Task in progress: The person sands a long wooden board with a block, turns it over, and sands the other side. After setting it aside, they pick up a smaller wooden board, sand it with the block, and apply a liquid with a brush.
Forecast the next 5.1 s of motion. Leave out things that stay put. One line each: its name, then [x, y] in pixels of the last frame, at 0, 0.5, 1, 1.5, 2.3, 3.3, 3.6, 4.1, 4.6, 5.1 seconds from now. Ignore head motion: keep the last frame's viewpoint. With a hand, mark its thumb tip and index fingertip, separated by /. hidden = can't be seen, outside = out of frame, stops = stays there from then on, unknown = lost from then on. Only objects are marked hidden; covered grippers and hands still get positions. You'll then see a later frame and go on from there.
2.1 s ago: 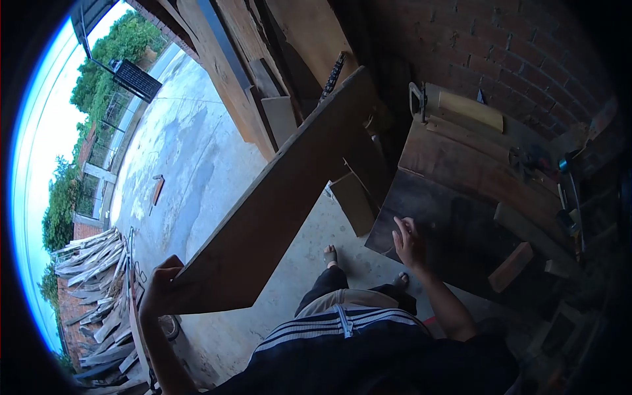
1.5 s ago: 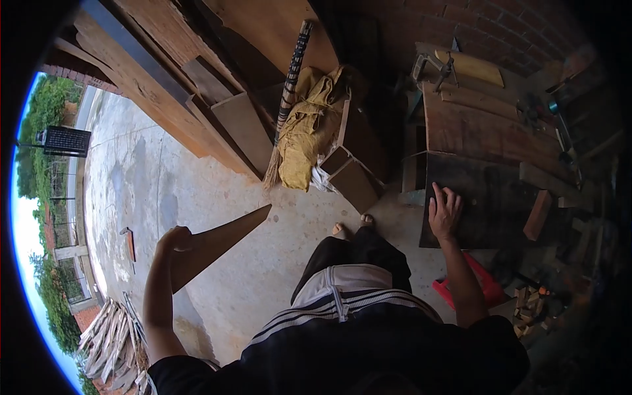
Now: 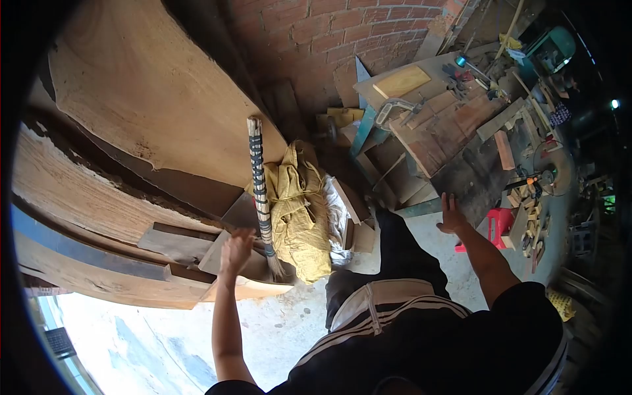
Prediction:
yellow board with a corner hole: [341, 119] [341, 119] [341, 119] [328, 120] [330, 112] [384, 67] [404, 76] [411, 91] [408, 79] [408, 79]
yellow board with a dark streak: hidden hidden [339, 97] [347, 111] [351, 104] [376, 96] [386, 94] [393, 104] hidden hidden
left hand: [254, 242]/[255, 234] [211, 98]/[214, 81] [181, 96]/[174, 95] [229, 101]/[222, 99] [236, 79]/[227, 74] [218, 58]/[216, 50] [219, 60]/[216, 52] [218, 61]/[214, 55] [221, 58]/[215, 52] [255, 87]/[249, 83]
right hand: [434, 227]/[446, 193] [336, 157]/[338, 158] [333, 108]/[335, 106] [332, 112]/[330, 106] [334, 109]/[330, 106] [387, 57]/[369, 57] [406, 57]/[391, 60] [399, 70]/[386, 71] [340, 126]/[341, 128] [335, 124]/[336, 123]

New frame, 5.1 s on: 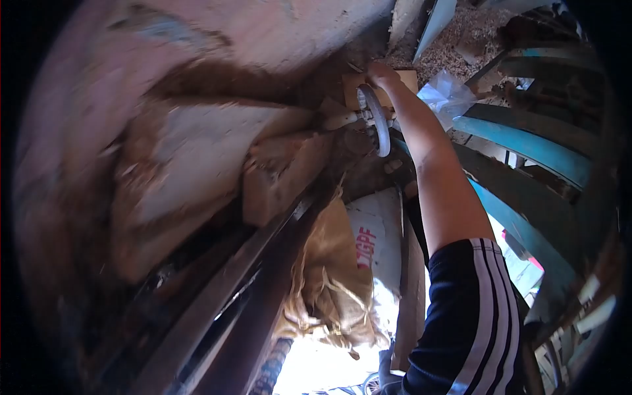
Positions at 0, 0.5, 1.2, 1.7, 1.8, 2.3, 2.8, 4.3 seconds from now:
small tan wooden board: [381, 89] [384, 87] [351, 60] outside outside outside outside [551, 363]
left hand: [96, 317]/[72, 281] [173, 175]/[154, 155] unknown
right hand: [369, 80]/[367, 72] [359, 94]/[353, 76] [372, 81]/[369, 67] outside outside outside outside [591, 315]/[590, 311]

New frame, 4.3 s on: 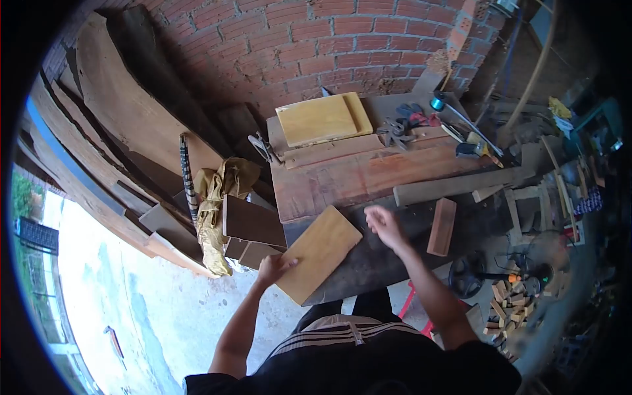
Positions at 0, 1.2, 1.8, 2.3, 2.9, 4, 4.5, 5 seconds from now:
yellow board with a corner hole: [316, 119] [320, 126] [320, 270] [320, 266] [334, 248] [335, 117] stops
yellow board with a dark streak: hidden [335, 150] [347, 106] [416, 154] [463, 220] [426, 198] [319, 265] [324, 282]
small tan wooden board: [316, 254] [345, 198] [345, 198] [323, 226] [286, 272] [298, 125] stops
left hand: [297, 262]/[287, 260] [302, 135]/[306, 136] [307, 291]/[303, 287] [305, 286]/[283, 286] [298, 272]/[298, 261] [408, 216]/[414, 185] [259, 303]/[255, 292] [306, 299]/[312, 285]
right hand: [367, 214]/[366, 213] [357, 118]/[363, 111] [371, 94]/[371, 98] [457, 157]/[448, 157] [499, 245]/[491, 239] [459, 212]/[454, 206] [356, 269]/[351, 260] [363, 295]/[357, 283]

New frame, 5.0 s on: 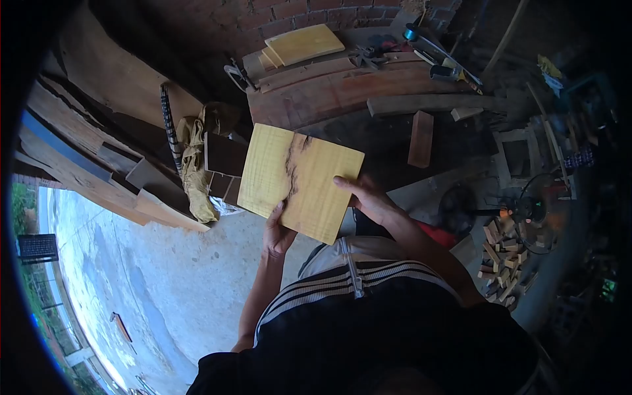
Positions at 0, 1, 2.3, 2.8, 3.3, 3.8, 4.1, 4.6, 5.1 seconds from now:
yellow board with a dark streak: [299, 182] [340, 157] stops
reddish sanding block: [421, 139] [422, 135] [346, 134] [353, 176] [321, 118] [317, 144] [305, 123] [308, 139] [345, 177]
left hand: [281, 201]/[288, 190] [322, 163]/[317, 167] [336, 188]/[328, 161] [341, 195]/[329, 161] [320, 125]/[299, 117] [318, 155]/[294, 135] [306, 134]/[285, 116] [308, 148]/[284, 130] [343, 182]/[318, 164]
right hand: [336, 178]/[330, 174] [409, 155]/[420, 134] [346, 149]/[346, 119] [357, 192]/[353, 161] [321, 137]/[321, 112] [317, 164]/[314, 134] [304, 143]/[306, 118] [311, 160]/[305, 128] [343, 195]/[342, 164]

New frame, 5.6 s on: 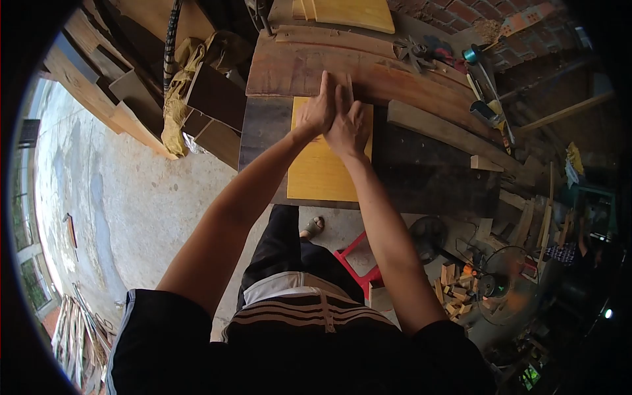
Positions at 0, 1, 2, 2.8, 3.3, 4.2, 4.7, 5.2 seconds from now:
reddish sanding block: [339, 97] [362, 179] [349, 109] [331, 102] [312, 171] [307, 121] [323, 173] [339, 93]
left hand: [337, 100]/[322, 74] [353, 185]/[345, 148] [345, 122]/[333, 92] [325, 112]/[313, 83] [306, 181]/[287, 149] [299, 135]/[283, 105] [316, 179]/[298, 146] [331, 103]/[323, 72]
right hand: [331, 120]/[346, 89] [346, 203]/[364, 170] [339, 139]/[349, 105] [322, 130]/[329, 94] [306, 193]/[309, 159] [300, 152]/[305, 115] [313, 193]/[323, 157] [328, 118]/[342, 89]

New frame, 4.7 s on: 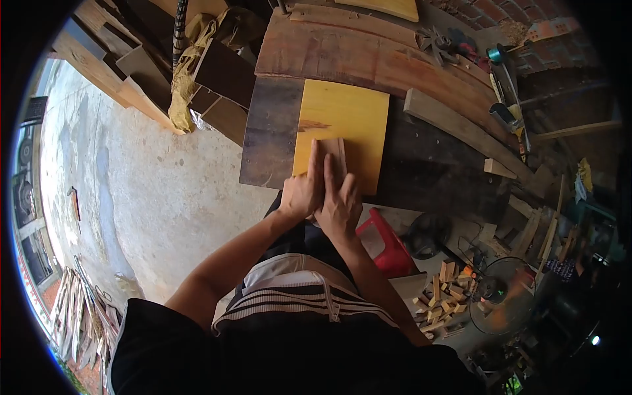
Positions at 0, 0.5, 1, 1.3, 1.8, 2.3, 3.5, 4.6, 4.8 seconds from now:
reddish sanding block: [331, 162] [355, 79] [376, 97] [378, 103] [390, 91] [359, 172] [335, 68] [338, 156] [356, 92]
left hand: [323, 168]/[306, 132] [345, 89]/[338, 55] [364, 105]/[358, 72] [368, 109]/[361, 75] [380, 99]/[375, 65] [343, 180]/[339, 139] [329, 73]/[318, 45] [331, 167]/[316, 129] [348, 102]/[336, 68]
right hand: [319, 183]/[331, 146] [341, 105]/[358, 75] [357, 123]/[376, 90] [361, 129]/[380, 96] [372, 114]/[392, 82] [347, 193]/[362, 161] [322, 90]/[336, 61] [328, 186]/[341, 148] [342, 123]/[358, 87]

